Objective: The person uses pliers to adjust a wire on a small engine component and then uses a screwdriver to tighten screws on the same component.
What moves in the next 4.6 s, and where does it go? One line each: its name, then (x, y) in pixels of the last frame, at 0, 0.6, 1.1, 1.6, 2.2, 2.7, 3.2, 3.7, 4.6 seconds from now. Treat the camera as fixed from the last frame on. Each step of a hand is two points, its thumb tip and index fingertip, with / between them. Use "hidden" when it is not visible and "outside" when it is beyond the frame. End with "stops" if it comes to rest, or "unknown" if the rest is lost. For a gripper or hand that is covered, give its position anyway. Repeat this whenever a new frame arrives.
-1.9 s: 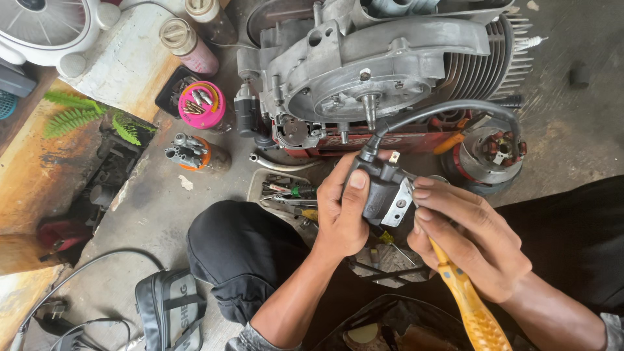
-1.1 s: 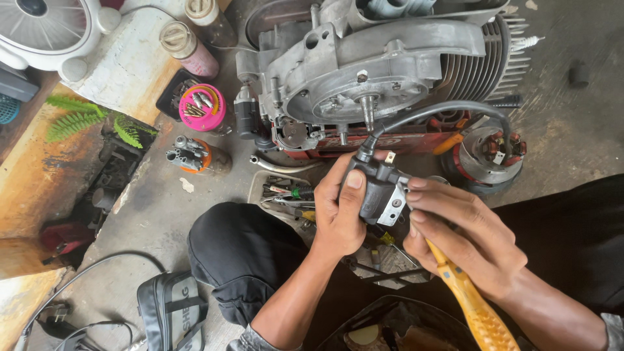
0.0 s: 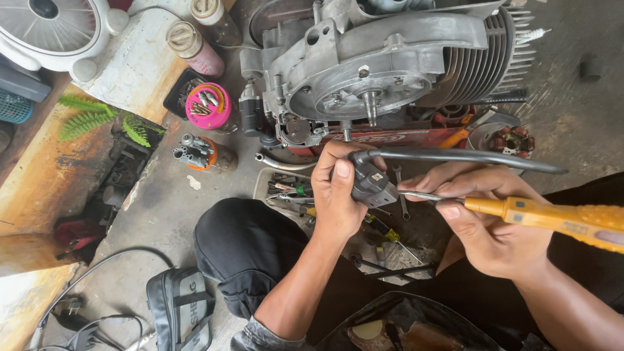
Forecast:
black ignition coil with cable: (371, 182) (362, 188) (363, 190) stops
yellow-handled screwdriver: (531, 213) (503, 263) (507, 268) (509, 271) (511, 274) (508, 272) (514, 275) (507, 278) (506, 281)
left hand: (346, 165)/(361, 163) (337, 174)/(362, 169) (338, 176)/(364, 171) (342, 177)/(367, 174) (344, 175)/(368, 173) (344, 180)/(369, 175) stops
right hand: (448, 205)/(447, 193) (418, 223)/(418, 215) (418, 228)/(418, 225) (417, 226)/(416, 226) (417, 234)/(416, 226) (418, 230)/(418, 223) (421, 239)/(424, 233) (416, 234)/(415, 229) (418, 237)/(414, 228)

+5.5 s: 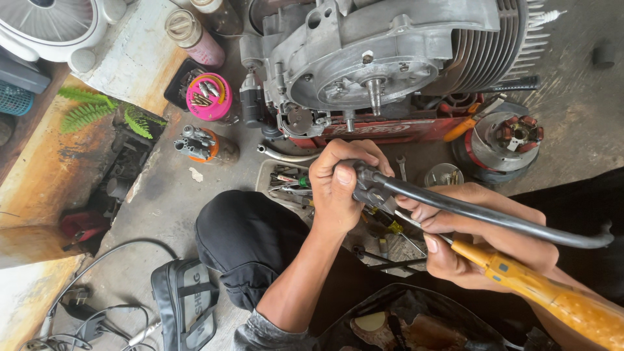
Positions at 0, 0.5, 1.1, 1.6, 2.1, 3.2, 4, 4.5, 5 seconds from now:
right hand: (427, 232)/(421, 220) (420, 225)/(417, 214) (425, 223)/(419, 209) (421, 222)/(415, 208) (424, 223)/(419, 206) (421, 225)/(417, 205) (425, 225)/(419, 210) stops

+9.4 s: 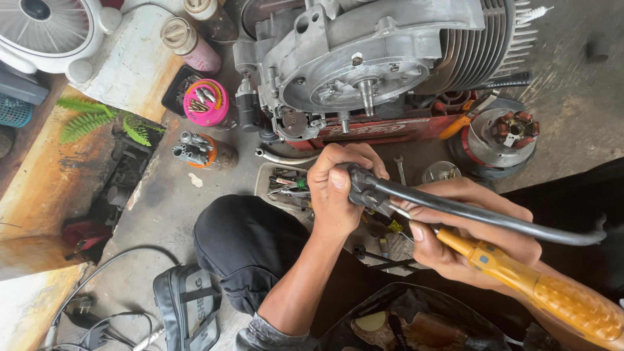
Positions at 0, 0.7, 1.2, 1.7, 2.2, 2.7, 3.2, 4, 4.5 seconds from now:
yellow-handled screwdriver: (508, 272) (510, 270) (508, 268) (507, 273) (509, 275) (511, 273) (512, 274) (514, 265) (518, 257)
right hand: (414, 221)/(408, 207) (417, 219)/(413, 205) (416, 217)/(412, 203) (413, 222)/(407, 205) (416, 224)/(410, 207) (418, 220)/(415, 209) (417, 224)/(412, 210) (418, 219)/(417, 208) (420, 218)/(427, 216)

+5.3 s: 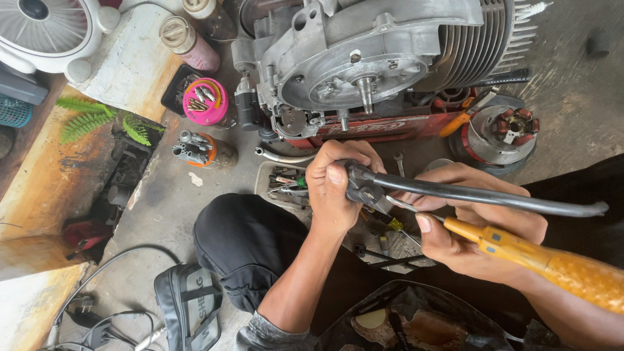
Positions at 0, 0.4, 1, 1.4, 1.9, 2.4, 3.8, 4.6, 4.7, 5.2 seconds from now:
black ignition coil with cable: (365, 186) (365, 187) (364, 187) (363, 186) (363, 186) (364, 187) (357, 174) (371, 171) (375, 167) (362, 168)
yellow-handled screwdriver: (517, 251) (517, 251) (520, 253) (518, 250) (519, 253) (521, 253) (529, 187) (574, 142) (560, 148) (504, 186)
left hand: (337, 170)/(364, 167) (338, 170)/(365, 167) (338, 170)/(365, 167) (337, 169)/(364, 166) (338, 167)/(364, 166) (338, 167)/(366, 166) (328, 145)/(354, 155) (370, 160)/(372, 133) (373, 159)/(382, 137) (370, 157)/(370, 167)
right hand: (420, 211)/(426, 209) (421, 214)/(427, 209) (422, 216)/(426, 208) (420, 214)/(421, 206) (422, 217)/(422, 206) (423, 214)/(425, 206) (450, 232)/(436, 221) (545, 158)/(532, 134) (528, 168)/(523, 153) (421, 192)/(474, 170)

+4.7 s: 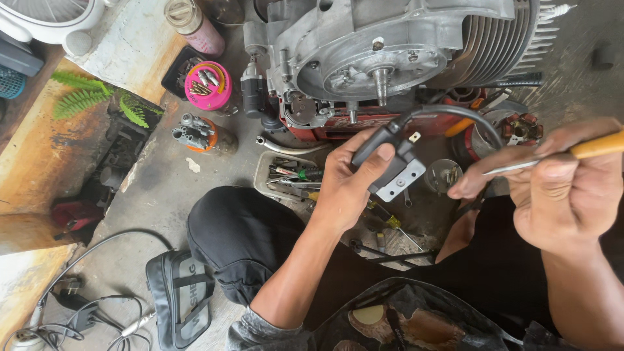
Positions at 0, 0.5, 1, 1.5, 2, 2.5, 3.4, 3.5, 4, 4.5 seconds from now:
black ignition coil with cable: (390, 160) (378, 159) (377, 159) (377, 158) (379, 158) (380, 159) (385, 162) (386, 162) (376, 156) (377, 159)
yellow-handled screwdriver: (591, 148) (528, 184) (513, 202) (504, 222) (506, 222) (507, 215) (507, 227) (508, 227) (487, 251) (494, 251)
left hand: (390, 151)/(398, 130) (388, 149)/(386, 159) (385, 147)/(389, 150) (381, 144)/(381, 158) (384, 144)/(381, 161) (385, 145)/(390, 150) (396, 148)/(398, 151) (398, 150)/(398, 155) (384, 146)/(388, 145) (381, 145)/(387, 145)
right hand: (556, 167)/(549, 152) (438, 187)/(499, 166) (437, 199)/(444, 184) (430, 199)/(439, 192) (429, 198)/(439, 190) (435, 201)/(447, 187) (433, 205)/(439, 199) (434, 204)/(436, 200) (418, 219)/(423, 203) (423, 208)/(428, 201)

